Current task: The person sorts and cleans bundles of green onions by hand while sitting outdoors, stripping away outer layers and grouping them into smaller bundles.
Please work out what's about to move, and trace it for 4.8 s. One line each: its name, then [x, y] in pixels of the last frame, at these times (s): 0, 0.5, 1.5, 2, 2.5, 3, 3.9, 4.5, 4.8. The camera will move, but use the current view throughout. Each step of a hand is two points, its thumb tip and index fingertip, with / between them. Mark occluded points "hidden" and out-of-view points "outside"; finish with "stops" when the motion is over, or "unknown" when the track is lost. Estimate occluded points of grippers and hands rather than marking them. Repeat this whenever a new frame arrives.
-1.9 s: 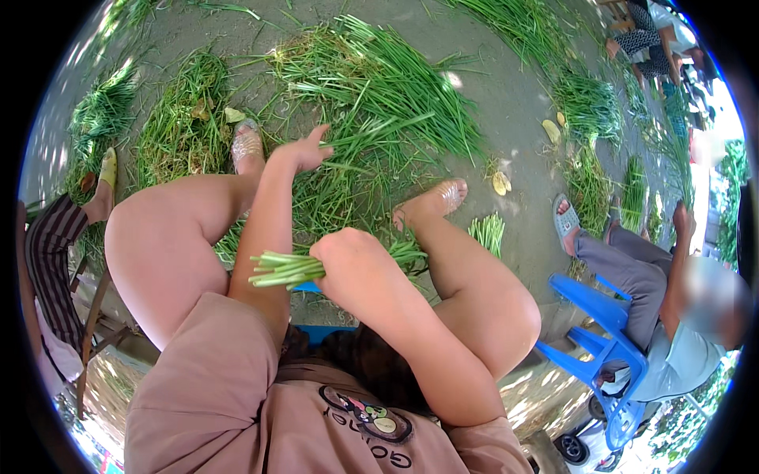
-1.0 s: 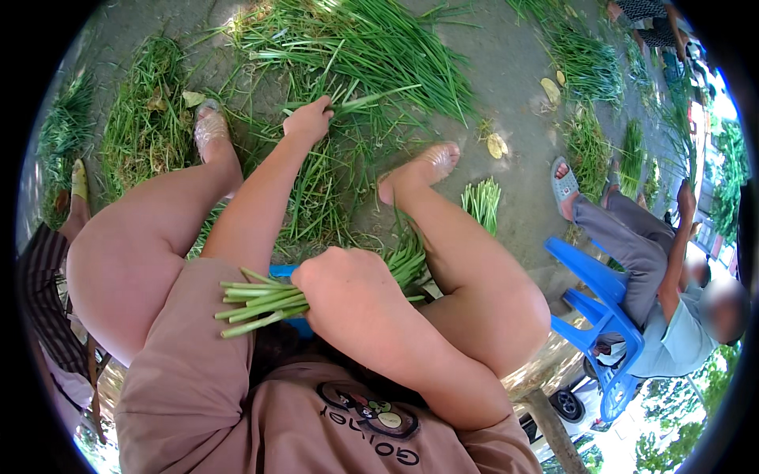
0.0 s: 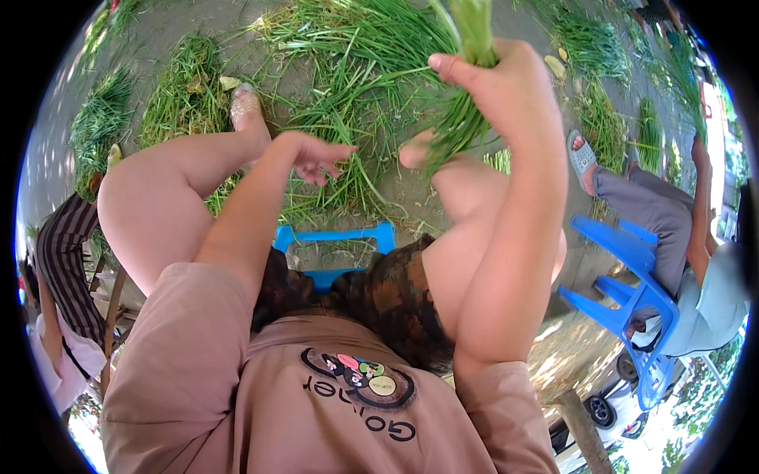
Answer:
bunch of green onions: [472, 77] [473, 128] [473, 114] [483, 141] [447, 91] [468, 85] [379, 92] [439, 96] [543, 95]
single green onion stalk: hidden hidden [350, 144] [340, 138] [348, 151] [347, 101] hidden hidden hidden
left hand: [347, 154]/[348, 155] [357, 162]/[375, 144] [348, 181]/[354, 181] [341, 168]/[362, 148] [338, 153]/[350, 148] [339, 111]/[337, 105] [355, 90]/[366, 79] [356, 136]/[370, 122] [321, 210]/[323, 216]
right hand: [441, 65]/[464, 69] [465, 69]/[478, 68] [442, 74]/[454, 75] [455, 84]/[469, 96] [421, 95]/[438, 93] [439, 73]/[458, 66] [342, 71]/[344, 55] [461, 21]/[457, 29] [550, 24]/[553, 38]

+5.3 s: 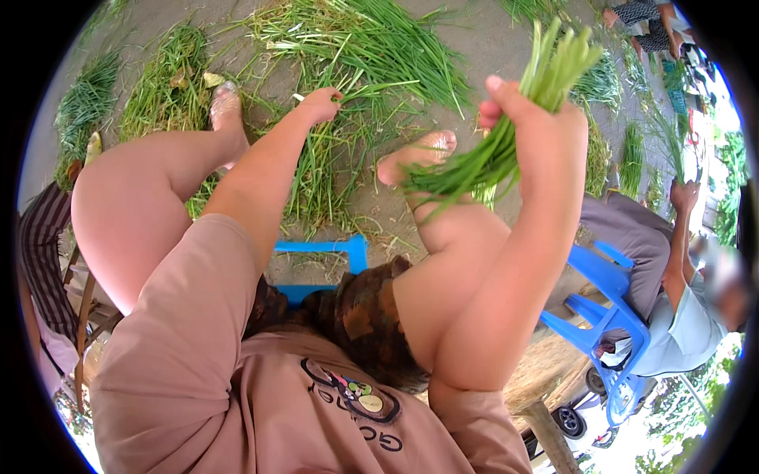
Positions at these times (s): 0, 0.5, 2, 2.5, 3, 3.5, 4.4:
bunch of green onions: [516, 133] [460, 129] [380, 147] [456, 166] [449, 176] [399, 152] [432, 180]
single green onion stalk: [362, 91] [357, 94] [325, 141] hidden hidden hidden hidden
left hand: [337, 105]/[338, 96] [341, 87]/[335, 82] [325, 139]/[343, 147] [279, 211]/[283, 209] [286, 194]/[299, 166] [355, 157]/[378, 134] [249, 150]/[260, 122]
right hand: [497, 84]/[500, 95] [440, 113]/[447, 113] [361, 89]/[370, 97] [426, 82]/[436, 96] [424, 114]/[422, 111] [361, 86]/[378, 94] [463, 82]/[436, 84]

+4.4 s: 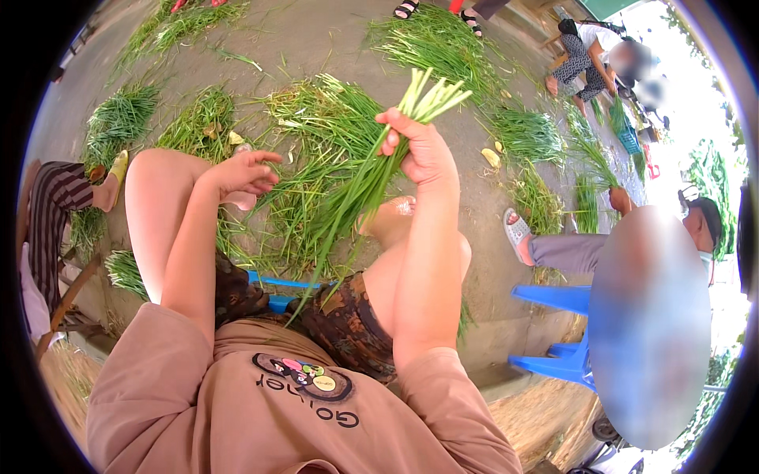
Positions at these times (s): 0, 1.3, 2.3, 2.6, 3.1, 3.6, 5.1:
bunch of green onions: [382, 166] [342, 174] [331, 184] [322, 184] [322, 178] [384, 142] [395, 156]
left hand: [269, 172]/[277, 160] [317, 169]/[328, 167] [307, 175]/[317, 182] [308, 177]/[312, 185] [315, 187]/[314, 189] [269, 215]/[280, 202] [284, 175]/[306, 153]
right hand: [390, 108]/[381, 117] [340, 122]/[338, 129] [326, 156]/[322, 150] [312, 164]/[310, 151] [308, 153]/[311, 147] [450, 102]/[441, 102] [426, 112]/[418, 117]

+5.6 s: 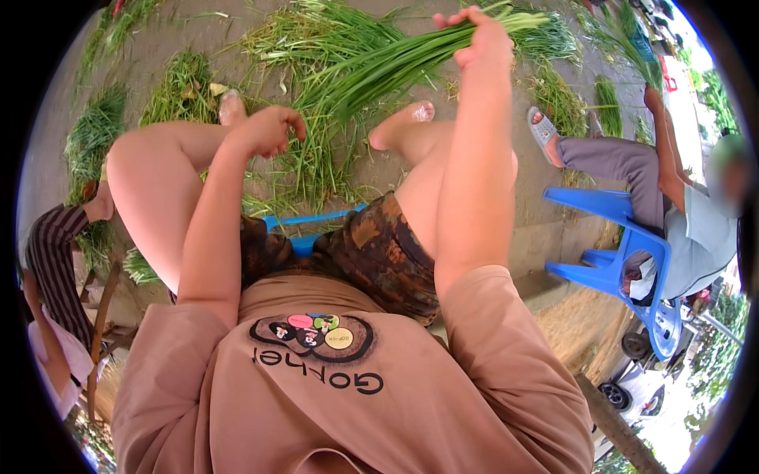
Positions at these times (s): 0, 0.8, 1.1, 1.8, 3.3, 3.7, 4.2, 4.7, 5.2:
bunch of green onions: [421, 53] [440, 75] [436, 61] [390, 52] [381, 64] [348, 74] [361, 83] [405, 90] [448, 96]
pair of green onion stalks: hidden hidden [332, 89] [335, 89] [281, 67] hidden hidden hidden hidden
left hand: [283, 141]/[298, 141] [286, 138]/[292, 128] [308, 103]/[309, 89] [313, 101]/[314, 96] [286, 50]/[287, 45] [330, 71]/[330, 61] [357, 82]/[344, 56] [409, 73]/[386, 75] [415, 73]/[402, 72]
right hand: [476, 10]/[469, 16] [443, 0]/[452, 15] [426, 5]/[436, 17] [364, 41]/[379, 46] [360, 22]/[363, 27] [325, 47]/[329, 50] [351, 41]/[359, 38] [419, 56]/[416, 64] [444, 74]/[437, 83]

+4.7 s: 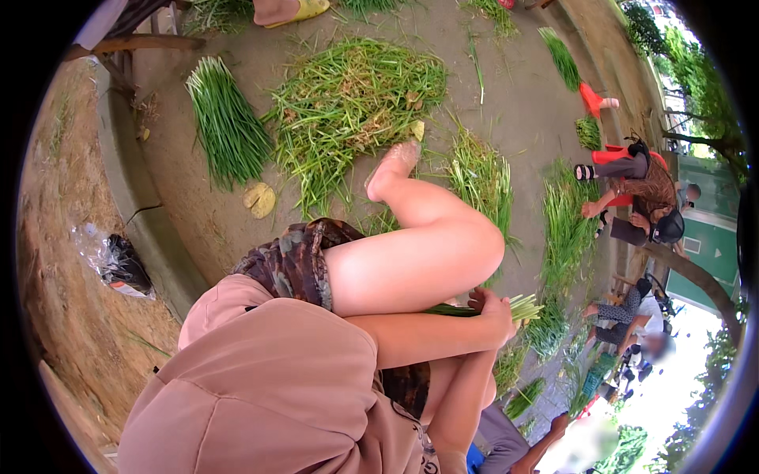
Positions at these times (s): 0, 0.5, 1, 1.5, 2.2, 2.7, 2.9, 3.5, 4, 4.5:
bunch of green onions: [480, 310] [492, 342] [488, 331] [485, 307] [464, 305] [455, 302] [454, 301] [445, 303] [472, 321] [470, 319]
left hand: [496, 312]/[486, 294] [501, 321]/[494, 305] [495, 337]/[492, 323] [446, 302]/[492, 291] [450, 251]/[472, 241] [481, 279]/[517, 270] [492, 273]/[526, 255] [496, 239]/[525, 209] [536, 295]/[561, 301] [493, 232]/[512, 235]
right hand: [507, 306]/[500, 305] [502, 327]/[494, 326] [507, 325]/[498, 321] [511, 300]/[508, 299] [498, 286]/[494, 285] [460, 281]/[462, 275] [467, 278]/[466, 269] [460, 283]/[459, 278] [494, 299]/[492, 298] [489, 296]/[487, 294]

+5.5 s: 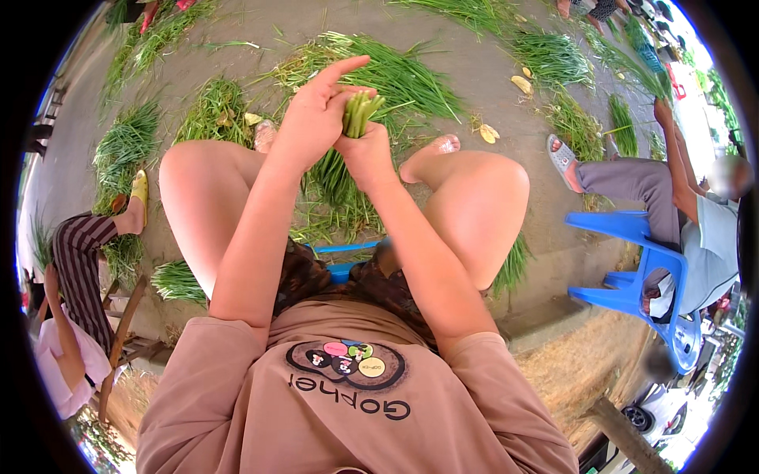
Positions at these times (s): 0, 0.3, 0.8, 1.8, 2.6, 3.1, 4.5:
bunch of green onions: [350, 140] [337, 160] [395, 149] [553, 227] [493, 218] [499, 221] [499, 221]
single green onion stalk: hidden hidden hidden [381, 112] [381, 112] [386, 112] [349, 91]
left hand: [346, 90]/[356, 58] [315, 83]/[311, 55] [393, 206]/[412, 172] [338, 226]/[346, 216] [357, 173]/[361, 172] [388, 120]/[383, 108] [347, 74]/[351, 73]
right hand: [322, 132]/[323, 125] [321, 133]/[320, 132] [393, 81]/[385, 91] [551, 208]/[555, 211] [473, 185]/[499, 192] [487, 185]/[508, 188] [516, 186]/[521, 185]

